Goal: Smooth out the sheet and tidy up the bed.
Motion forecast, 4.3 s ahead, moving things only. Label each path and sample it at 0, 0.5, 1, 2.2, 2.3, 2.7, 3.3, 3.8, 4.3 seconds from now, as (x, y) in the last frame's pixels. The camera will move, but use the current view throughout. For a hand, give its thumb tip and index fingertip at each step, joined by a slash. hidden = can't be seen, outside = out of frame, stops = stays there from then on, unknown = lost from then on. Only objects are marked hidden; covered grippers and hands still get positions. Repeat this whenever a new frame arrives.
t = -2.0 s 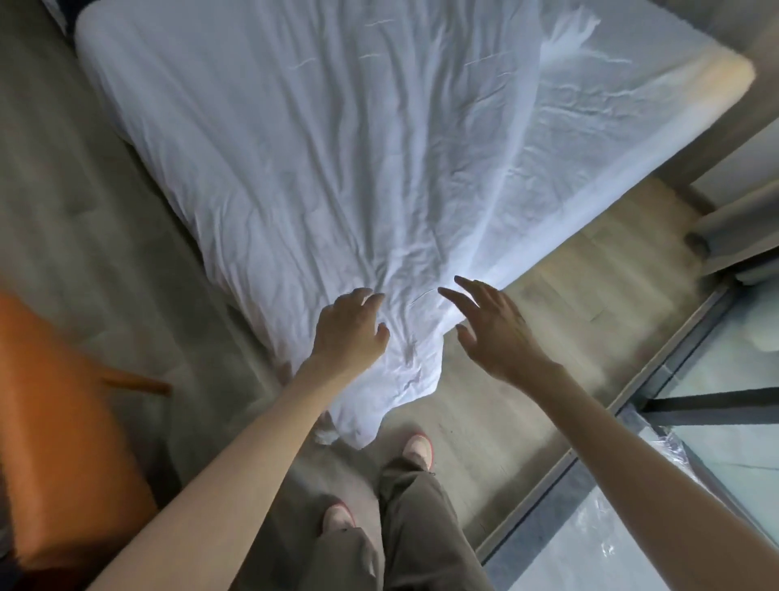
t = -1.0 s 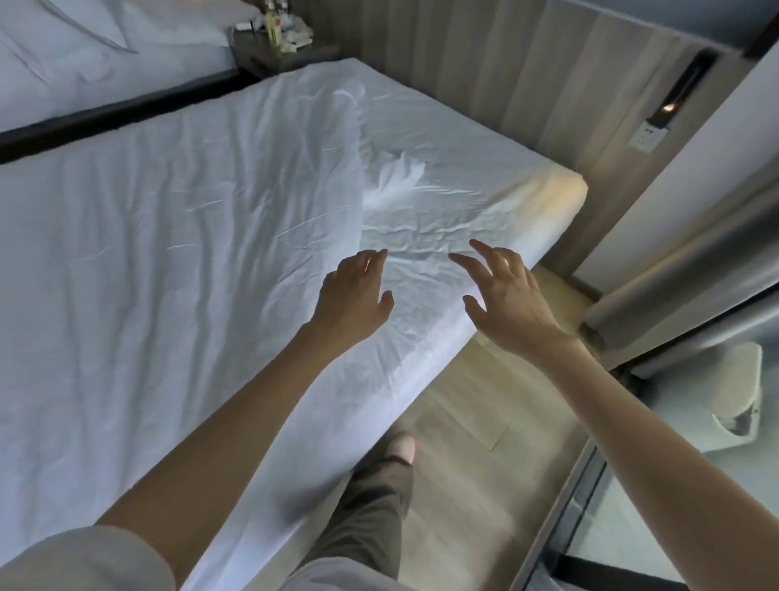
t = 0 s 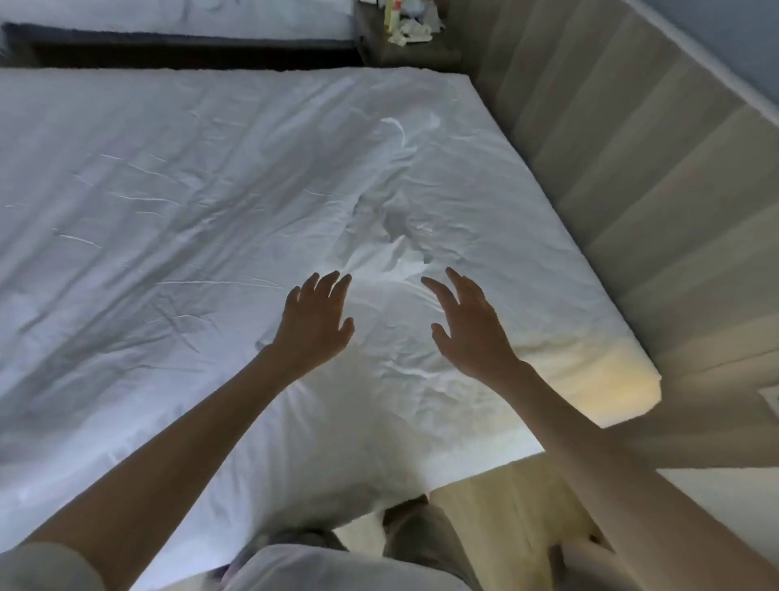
white bed sheet: (158, 238) (158, 238) (158, 238) (369, 228) (400, 228) (439, 279) (443, 308) (468, 318) (447, 310)
left hand: (350, 320)/(343, 276) (367, 293)/(356, 261) (360, 274)/(353, 250) (535, 228)/(509, 241) (571, 226)/(543, 242) (583, 314)/(572, 307) (527, 399)/(518, 371) (574, 434)/(545, 382) (505, 411)/(506, 394)
right hand: (437, 322)/(428, 276) (423, 283)/(417, 246) (385, 274)/(393, 237) (642, 190)/(633, 181) (668, 195)/(661, 187) (636, 284)/(626, 267) (588, 385)/(625, 378) (598, 373)/(594, 376) (659, 344)/(667, 335)

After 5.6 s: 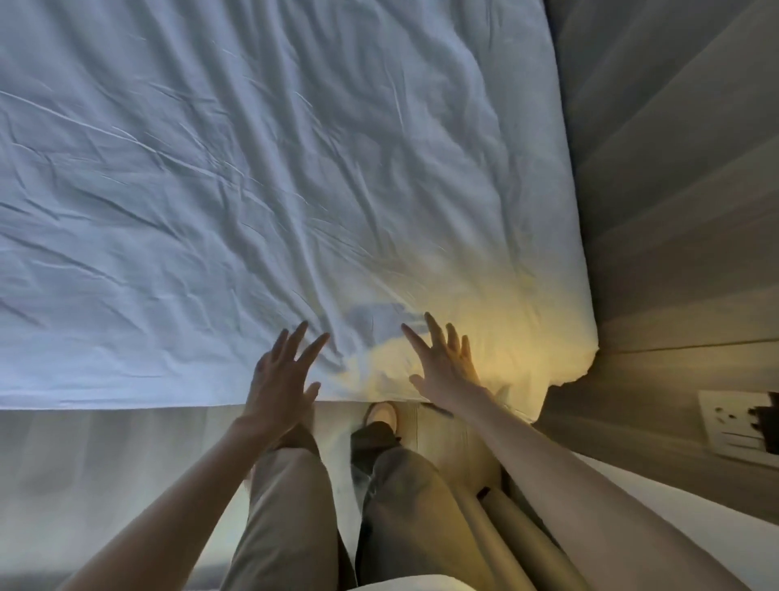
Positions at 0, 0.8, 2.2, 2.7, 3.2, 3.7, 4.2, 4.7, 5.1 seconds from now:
white bed sheet: (243, 201) (273, 219) (35, 49) outside outside outside outside outside outside
left hand: (319, 390)/(323, 337) (314, 386)/(315, 315) (164, 170)/(195, 145) outside outside (318, 79)/(323, 66) (309, 5)/outside (346, 53)/(354, 28) (354, 60)/(364, 37)
right hand: (415, 372)/(406, 321) (418, 356)/(411, 330) (427, 173)/(420, 170) outside outside (428, 45)/outside outside (425, 82)/(445, 69) (445, 84)/(467, 106)

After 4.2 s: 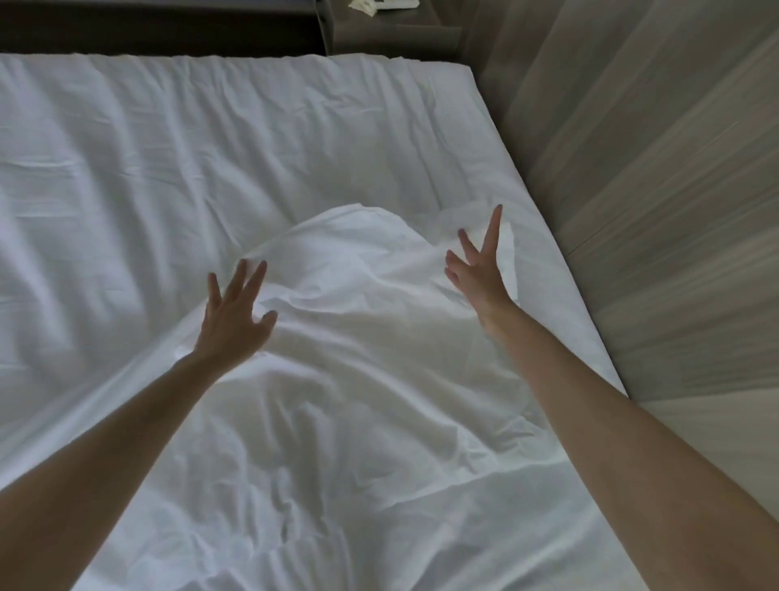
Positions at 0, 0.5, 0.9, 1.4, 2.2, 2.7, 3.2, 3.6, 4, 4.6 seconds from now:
white bed sheet: (237, 262) (267, 268) (287, 265) (282, 277) (111, 369) (49, 364) (81, 340) (159, 327) (182, 316) (226, 294)
left hand: (277, 311)/(260, 262) (337, 353)/(340, 314) (353, 370)/(359, 332) (316, 389)/(319, 344) (33, 555)/(19, 480) outside (24, 340)/outside (198, 359)/(171, 326) (186, 305)/(159, 271) (217, 290)/(198, 269)
right hand: (446, 261)/(494, 207) (443, 357)/(459, 325) (478, 374)/(506, 384) (507, 397)/(527, 348) (188, 424)/(149, 367) (102, 313)/(114, 311) (185, 341)/(132, 314) (290, 315)/(301, 271) (305, 305)/(290, 267) (366, 287)/(382, 248)

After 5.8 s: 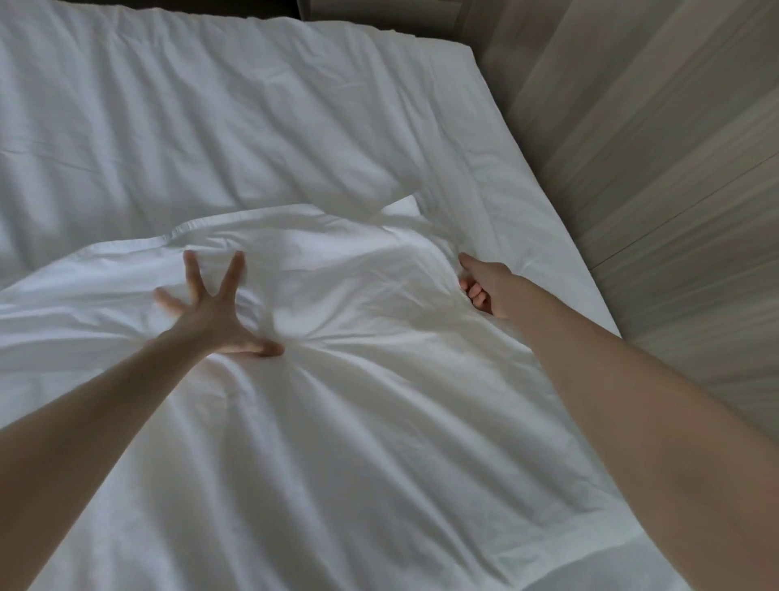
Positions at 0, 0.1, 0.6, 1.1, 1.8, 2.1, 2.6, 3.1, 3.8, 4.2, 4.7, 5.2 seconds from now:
white bed sheet: (237, 286) (235, 284) (236, 283) (238, 300) outside stops
left hand: (287, 354)/(240, 252) (286, 356)/(240, 255) (286, 350)/(246, 255) (273, 346)/(258, 292) unknown
right hand: (462, 262)/(462, 279) (465, 270)/(463, 277) (479, 264)/(497, 243) (452, 370)/(469, 330) unknown

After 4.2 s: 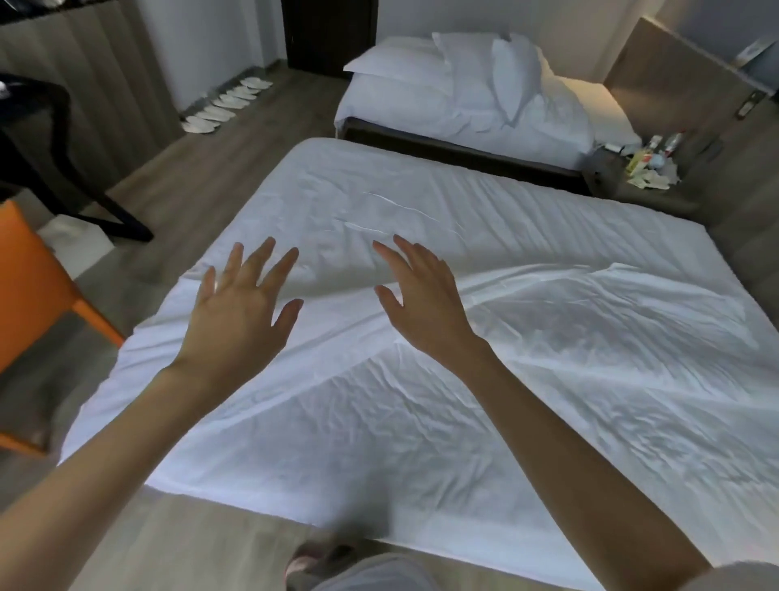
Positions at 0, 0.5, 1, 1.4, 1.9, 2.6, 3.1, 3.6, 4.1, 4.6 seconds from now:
white bed sheet: (359, 262) (359, 262) (359, 262) (359, 262) (359, 262) (359, 262) (359, 262) (244, 335) (255, 295) (271, 187)
left hand: (296, 301)/(289, 249) (67, 275)/(72, 232) outside (21, 202)/(49, 172) (175, 222)/(206, 207) (166, 325)/(184, 346) (170, 391)/(194, 418) (178, 396)/(198, 439) (190, 350)/(189, 372) (199, 242)/(192, 251)
right hand: (380, 283)/(379, 240) (159, 283)/(164, 244) (33, 293)/(61, 257) (99, 259)/(129, 235) (195, 307)/(230, 299) (100, 393)/(112, 424) (114, 413)/(124, 459) (120, 422)/(128, 448) (103, 387)/(106, 402) (122, 244)/(104, 264)

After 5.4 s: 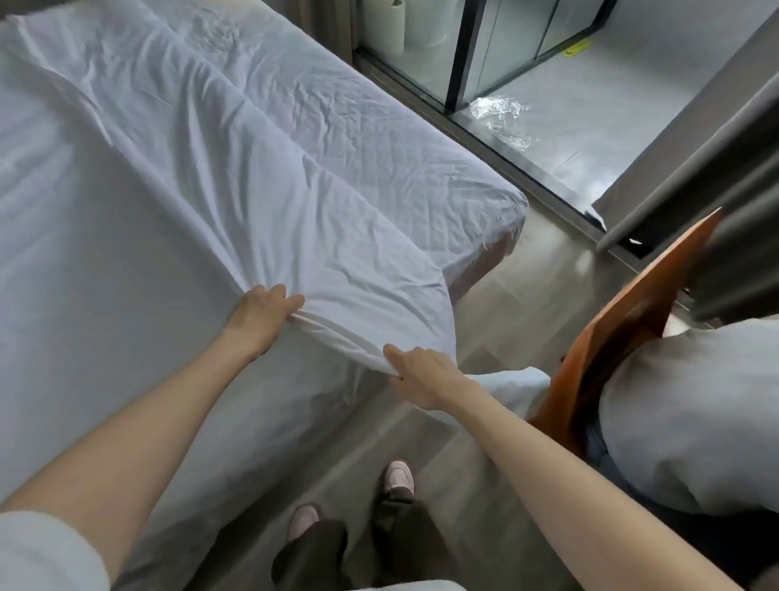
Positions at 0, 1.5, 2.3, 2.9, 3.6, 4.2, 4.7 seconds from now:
white bed sheet: (170, 238) (118, 269) (190, 288) (199, 300) (204, 308) (207, 309) (148, 282)
left hand: (267, 309)/(293, 298) (194, 367)/(168, 369) (235, 339)/(219, 373) (204, 382)/(188, 394) (227, 430)/(204, 433) (270, 387)/(242, 377) (234, 364)/(195, 343)
right hand: (394, 372)/(399, 363) (351, 260)/(350, 254) (360, 269)/(387, 262) (390, 264)/(401, 263) (403, 281)/(399, 261) (394, 304)/(378, 283) (304, 300)/(274, 267)

